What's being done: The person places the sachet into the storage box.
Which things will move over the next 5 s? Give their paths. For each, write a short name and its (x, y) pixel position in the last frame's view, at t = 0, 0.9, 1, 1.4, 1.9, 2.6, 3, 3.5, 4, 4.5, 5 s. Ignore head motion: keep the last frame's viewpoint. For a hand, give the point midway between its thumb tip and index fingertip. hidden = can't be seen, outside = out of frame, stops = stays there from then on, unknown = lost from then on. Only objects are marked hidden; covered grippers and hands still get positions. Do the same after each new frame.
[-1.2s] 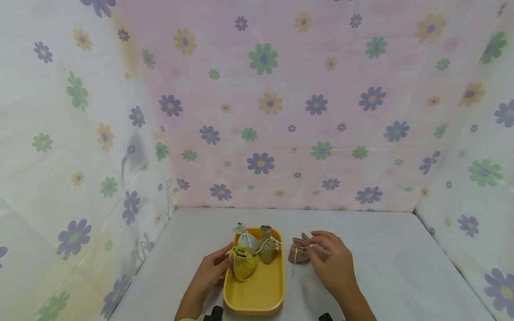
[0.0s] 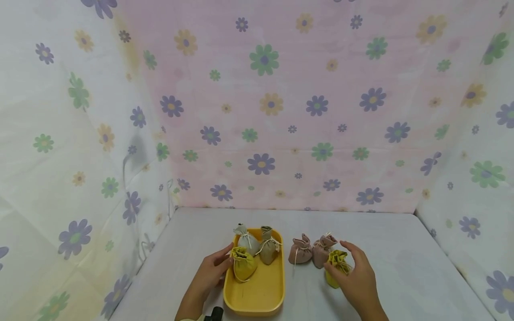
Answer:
yellow drawstring sachet: (335, 269) (335, 269) (335, 269) (335, 269) (333, 270) (327, 268) (322, 265) (314, 263) (303, 258) (290, 256) (274, 256)
right hand: (328, 251) (330, 257) (331, 256) (333, 255) (331, 254) (326, 251) (320, 249) (312, 247) (298, 243) (284, 240) (268, 240)

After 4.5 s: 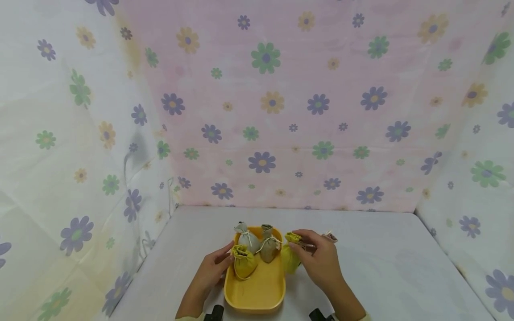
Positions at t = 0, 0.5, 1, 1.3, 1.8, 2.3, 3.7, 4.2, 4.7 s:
yellow drawstring sachet: (291, 254) (275, 254) (266, 257) (264, 260) (264, 264) (265, 268) stops
right hand: (285, 238) (268, 239) (258, 242) (256, 244) (256, 248) (256, 253) (265, 248) (286, 237) (295, 236)

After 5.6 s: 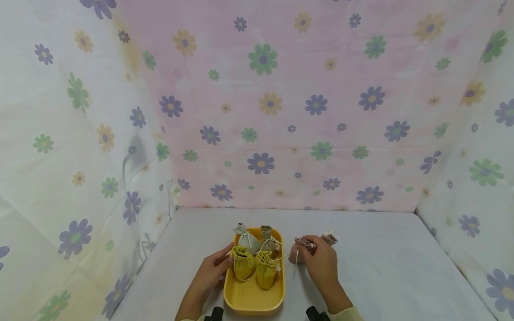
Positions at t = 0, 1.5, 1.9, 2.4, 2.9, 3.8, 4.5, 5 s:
pink drawstring sachet: (298, 251) (297, 253) (296, 252) (295, 250) (291, 252) (272, 270) (253, 281) (245, 283)
right hand: (295, 242) (294, 238) (295, 235) (294, 233) (289, 234) (267, 252) (247, 263) (238, 266)

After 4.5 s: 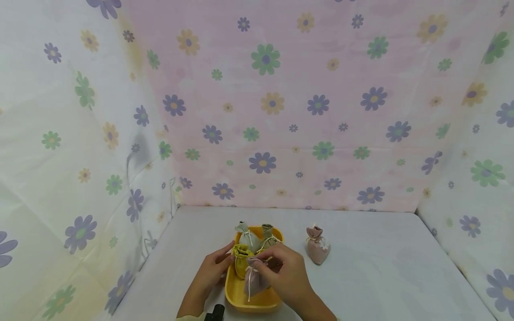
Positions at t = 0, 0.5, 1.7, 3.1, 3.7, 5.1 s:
pink drawstring sachet: (255, 278) (247, 280) (241, 285) stops
right hand: (249, 261) (240, 264) (236, 272) (283, 237) (300, 228) (307, 232)

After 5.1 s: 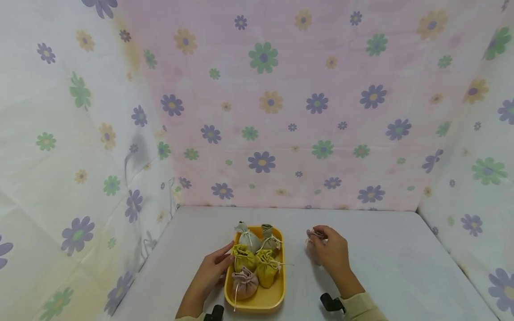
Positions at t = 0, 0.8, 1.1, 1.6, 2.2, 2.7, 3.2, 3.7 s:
pink drawstring sachet: (313, 247) (307, 245) (302, 248) (294, 251) (280, 263) (265, 275) (260, 282) (257, 284)
right hand: (306, 232) (304, 228) (299, 230) (293, 231) (281, 241) (268, 253) (260, 263) (258, 266)

